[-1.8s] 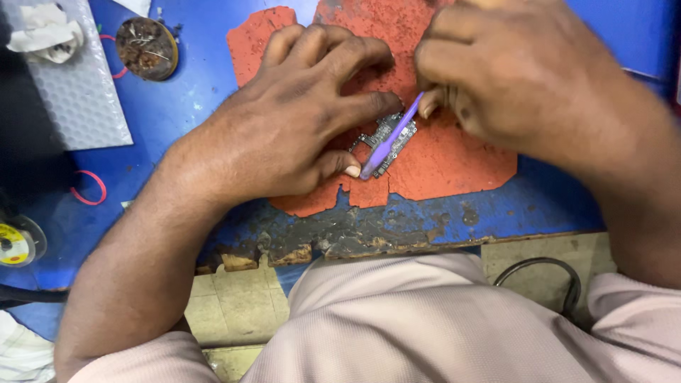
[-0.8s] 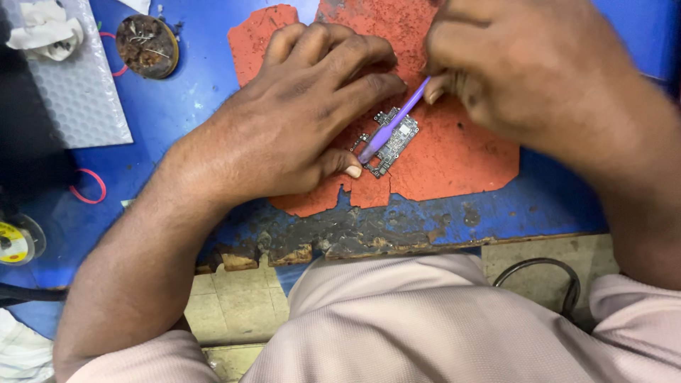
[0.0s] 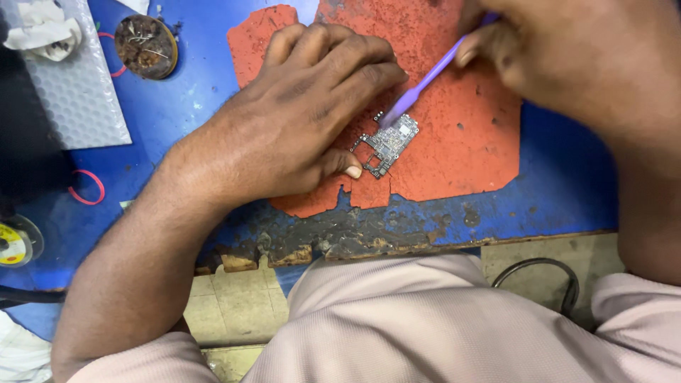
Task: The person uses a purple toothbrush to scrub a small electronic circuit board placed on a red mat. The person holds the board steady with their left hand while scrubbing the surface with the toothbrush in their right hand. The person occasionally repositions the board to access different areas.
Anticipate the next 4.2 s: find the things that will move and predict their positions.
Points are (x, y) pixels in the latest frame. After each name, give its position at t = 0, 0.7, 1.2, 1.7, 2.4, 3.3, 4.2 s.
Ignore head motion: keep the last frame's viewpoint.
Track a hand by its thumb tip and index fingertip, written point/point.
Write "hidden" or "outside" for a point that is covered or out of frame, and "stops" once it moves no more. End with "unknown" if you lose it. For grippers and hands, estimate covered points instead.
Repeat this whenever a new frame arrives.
purple toothbrush: (431, 77) (434, 79) (409, 114) (433, 89) (440, 93) (408, 140) (443, 97)
left hand: (350, 166)/(401, 75) (353, 176)/(400, 76) (355, 172)/(405, 77) (349, 167)/(398, 79) (351, 166)/(395, 109) (352, 170)/(398, 112) (341, 167)/(385, 111)
right hand: (463, 42)/(471, 31) (465, 44)/(476, 38) (451, 84)/(452, 71) (467, 55)/(475, 42) (459, 62)/(476, 51) (452, 115)/(449, 100) (466, 63)/(469, 58)

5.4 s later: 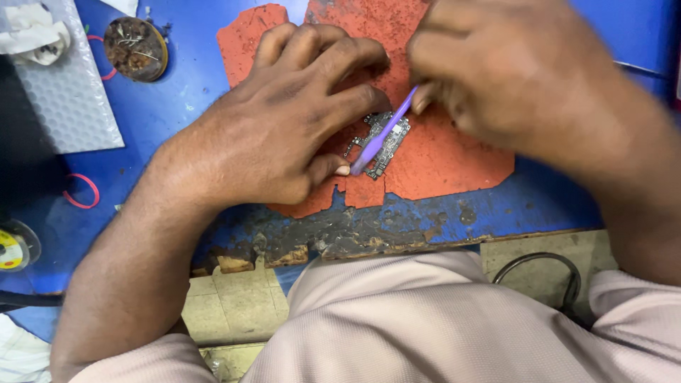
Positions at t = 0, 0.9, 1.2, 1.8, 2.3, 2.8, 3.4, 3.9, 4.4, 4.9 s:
purple toothbrush: (396, 118) (411, 92) (419, 86) (421, 85) (399, 117) (421, 86) (396, 113) (421, 79) (395, 112) (422, 82)
right hand: (439, 84)/(444, 74) (444, 49)/(458, 50) (453, 53)/(462, 38) (450, 51)/(457, 35) (442, 89)/(448, 75) (461, 54)/(455, 35) (438, 84)/(446, 72) (455, 46)/(460, 22) (444, 80)/(443, 69) (457, 50)/(467, 33)

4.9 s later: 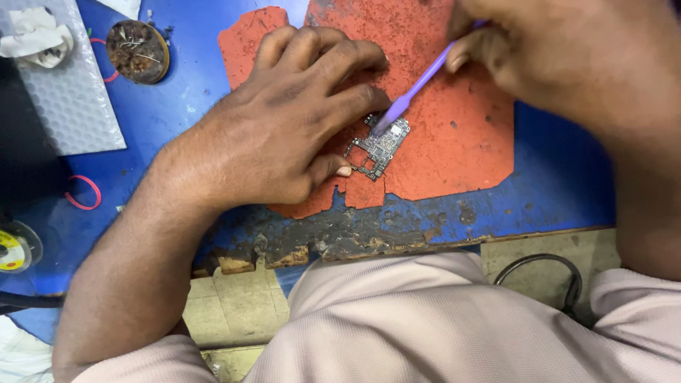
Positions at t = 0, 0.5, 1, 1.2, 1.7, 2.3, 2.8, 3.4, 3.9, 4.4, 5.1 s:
purple toothbrush: (421, 83) (398, 115) (416, 97) (402, 116) (414, 107) (403, 126) (429, 101) (398, 125) (421, 84) (396, 116) (399, 111)
right hand: (456, 51)/(466, 34) (436, 83)/(448, 68) (453, 58)/(444, 47) (439, 84)/(452, 65) (460, 69)/(450, 61) (451, 78)/(451, 68) (458, 63)/(452, 55) (440, 87)/(443, 74) (453, 44)/(461, 30) (440, 83)/(445, 70) (437, 72)/(450, 57)

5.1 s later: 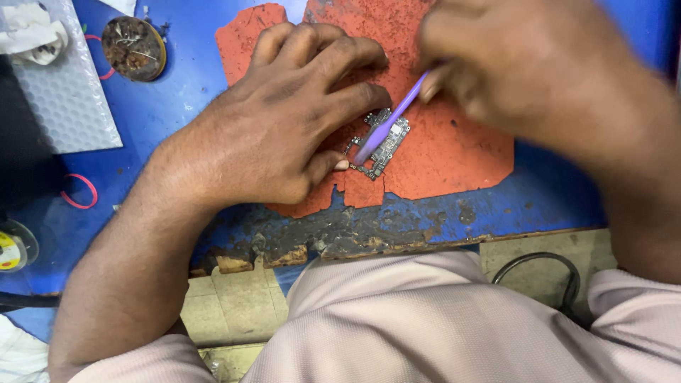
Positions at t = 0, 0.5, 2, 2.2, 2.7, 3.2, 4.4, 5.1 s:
purple toothbrush: (399, 111) (424, 81) (412, 121) (426, 107) (408, 123) (405, 126) (418, 84) (423, 81)
left hand: (336, 170)/(384, 104) (334, 168)/(381, 105) (335, 168)/(373, 117) stops
right hand: (438, 72)/(451, 57) (451, 45)/(457, 27) (457, 85)/(456, 73) (452, 67)/(462, 55) (454, 90)/(459, 77) (458, 99)/(459, 81) (459, 43)/(445, 43) (456, 43)/(466, 31)

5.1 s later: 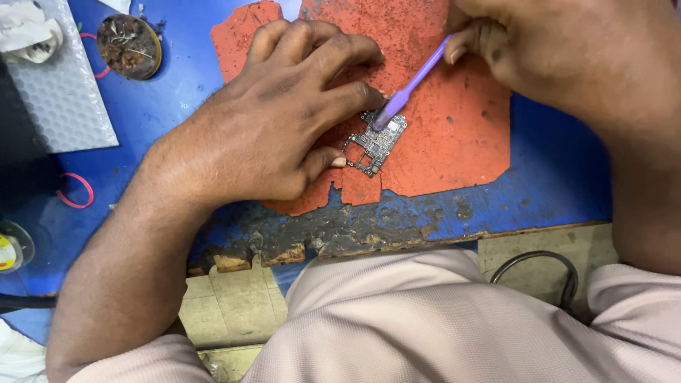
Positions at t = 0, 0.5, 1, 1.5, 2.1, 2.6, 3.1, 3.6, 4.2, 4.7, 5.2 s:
purple toothbrush: (418, 78) (394, 119) (429, 96) (407, 121) (423, 70) (389, 117) (415, 79) (394, 102) (415, 76) (386, 118) (416, 76)
left hand: (327, 166)/(371, 111) (335, 164)/(375, 105) (333, 169)/(371, 111) (333, 167)/(375, 109) (345, 166)/(387, 86) (336, 162)/(383, 82) (335, 162)/(381, 87) (338, 168)/(383, 89) (328, 155)/(379, 97) (325, 161)/(381, 92) (331, 164)/(382, 96)
right hand: (451, 39)/(461, 28) (437, 85)/(444, 74) (444, 47)/(444, 49) (462, 82)/(455, 76) (445, 21)/(439, 25) (435, 82)/(434, 76) (446, 40)/(441, 37) (443, 68)/(451, 63) (451, 31)/(445, 23) (440, 70)/(440, 66) (449, 31)/(446, 26)

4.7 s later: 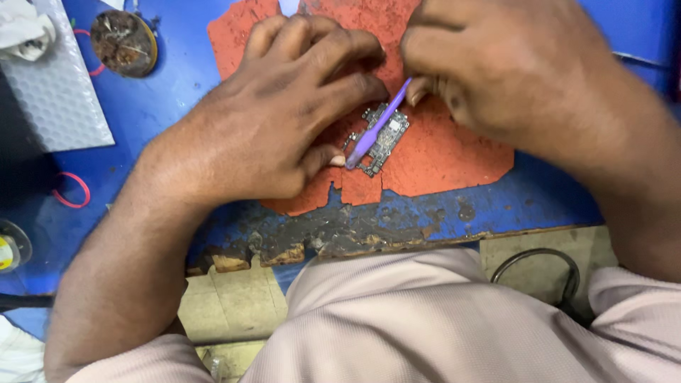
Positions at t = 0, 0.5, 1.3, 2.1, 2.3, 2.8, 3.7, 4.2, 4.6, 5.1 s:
purple toothbrush: (386, 116) (416, 72) (412, 84) (398, 110) (428, 71) (401, 111) (423, 89) (399, 96) (387, 113) (417, 81)
left hand: (323, 160)/(380, 90) (330, 163)/(382, 93) (333, 165)/(382, 98) (337, 165)/(386, 100) (332, 165)/(383, 98) (335, 167)/(383, 103) (339, 167)/(378, 103) (344, 166)/(384, 85) (338, 156)/(388, 78) (328, 157)/(379, 88)
right hand: (442, 66)/(442, 62) (451, 26)/(448, 21) (454, 37)/(448, 29) (456, 73)/(452, 61) (456, 24)/(443, 31) (458, 77)/(454, 67) (460, 46)/(442, 42) (451, 50)/(450, 52) (438, 77)/(429, 71) (450, 43)/(457, 31)

